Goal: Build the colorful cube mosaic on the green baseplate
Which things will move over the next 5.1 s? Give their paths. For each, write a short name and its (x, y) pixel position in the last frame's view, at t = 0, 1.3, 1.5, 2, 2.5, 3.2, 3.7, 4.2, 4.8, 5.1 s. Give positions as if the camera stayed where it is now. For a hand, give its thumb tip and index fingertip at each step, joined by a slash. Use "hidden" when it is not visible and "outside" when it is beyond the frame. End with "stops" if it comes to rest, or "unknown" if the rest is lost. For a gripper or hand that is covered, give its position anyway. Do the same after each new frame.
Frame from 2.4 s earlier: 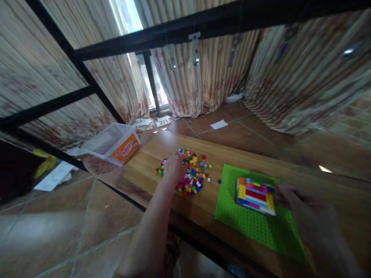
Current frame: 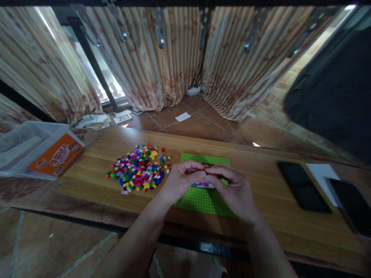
dark purple brick: (206, 171) (214, 170) (214, 169) hidden hidden hidden hidden hidden hidden hidden
left hand: (208, 175)/(205, 170) (197, 170)/(199, 169) (196, 170)/(198, 169) (197, 171)/(199, 170) (185, 166)/(187, 164) (160, 174)/(163, 174) (164, 171)/(165, 172) (164, 169)/(166, 172) (164, 172)/(167, 174) (164, 167)/(166, 171)
right hand: (207, 177)/(204, 173) (216, 171)/(214, 170) (214, 170)/(215, 169) (214, 170)/(218, 167) (222, 168)/(225, 168) (227, 167)/(229, 167) (224, 166)/(227, 167) stops

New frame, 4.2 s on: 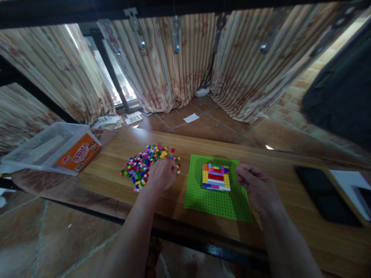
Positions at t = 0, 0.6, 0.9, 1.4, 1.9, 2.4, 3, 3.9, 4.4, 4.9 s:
dark purple brick: hidden hidden hidden (217, 173) (223, 171) (227, 170) stops
left hand: (174, 168)/(176, 172) (174, 172)/(177, 174) (174, 166)/(176, 171) (217, 175)/(216, 175) (212, 169)/(212, 171) (204, 172)/(206, 170) (204, 173)/(207, 170) (205, 173)/(208, 170) (161, 165)/(166, 166) (169, 180)/(177, 179)
right hand: (237, 168)/(238, 169) (236, 168)/(237, 169) (236, 167)/(237, 168) (219, 175)/(218, 171) (236, 171)/(236, 170) (230, 172)/(226, 172) (228, 172)/(227, 172) (229, 167)/(225, 168) stops

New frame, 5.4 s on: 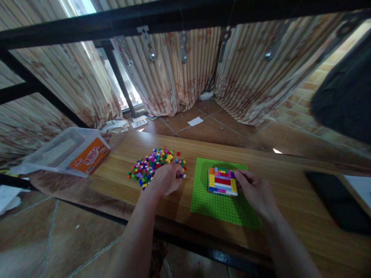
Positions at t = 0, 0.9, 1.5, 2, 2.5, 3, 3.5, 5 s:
left hand: (179, 179)/(182, 178) (188, 172)/(189, 174) (210, 170)/(216, 172) (211, 171)/(216, 164) (211, 168)/(216, 164) (211, 169)/(216, 165) (211, 169)/(215, 167) (207, 164)/(210, 165)

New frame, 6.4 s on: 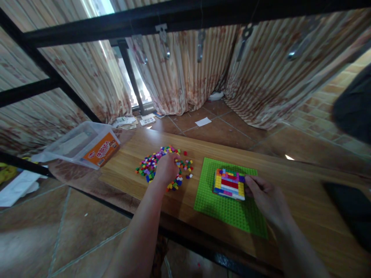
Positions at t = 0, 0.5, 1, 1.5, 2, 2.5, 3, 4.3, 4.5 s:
lime green brick: hidden hidden hidden hidden hidden hidden (226, 177) (245, 179) (245, 181)
left hand: (172, 164)/(180, 160) (183, 167)/(188, 163) (153, 158)/(157, 153) (157, 160)/(161, 160) (179, 150)/(182, 145) (180, 147)/(183, 145) (228, 171)/(227, 172) (190, 171)/(194, 174) (185, 173)/(191, 175)
right hand: (245, 178)/(241, 178) (245, 178)/(241, 179) (245, 179)/(242, 181) (246, 180)/(243, 183) (245, 178)/(240, 180) (249, 176)/(243, 177) (234, 178)/(231, 172) (245, 180)/(245, 180) (246, 182)/(242, 178)

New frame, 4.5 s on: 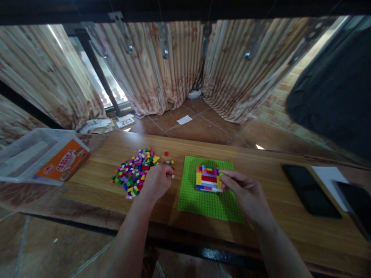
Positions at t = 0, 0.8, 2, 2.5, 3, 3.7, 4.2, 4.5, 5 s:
lime green brick: (221, 175) (210, 177) (200, 167) (201, 168) hidden hidden hidden hidden hidden
left hand: (167, 175)/(173, 176) (207, 177)/(212, 176) (197, 166)/(202, 167) (200, 164)/(203, 170) (199, 165)/(203, 171) (198, 162)/(202, 168) (169, 169)/(174, 171) (165, 173)/(171, 175) (167, 174)/(172, 177)
right hand: (222, 176)/(219, 172) (220, 174)/(217, 179) (230, 169)/(226, 173) (220, 173)/(220, 172) stops

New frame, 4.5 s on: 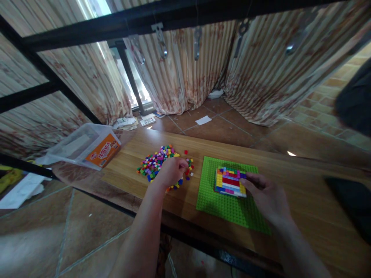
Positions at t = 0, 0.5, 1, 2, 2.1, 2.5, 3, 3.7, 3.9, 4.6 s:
small red brick: hidden hidden hidden hidden hidden hidden hidden hidden (193, 167) (220, 170)
left hand: (184, 169)/(190, 172) (187, 171)/(191, 174) (202, 168)/(206, 170) (222, 169)/(220, 166) (222, 169)/(220, 166) (223, 167)/(219, 166) (185, 168)/(189, 170) (186, 173)/(189, 175) (192, 171)/(196, 171) (217, 172)/(220, 172)

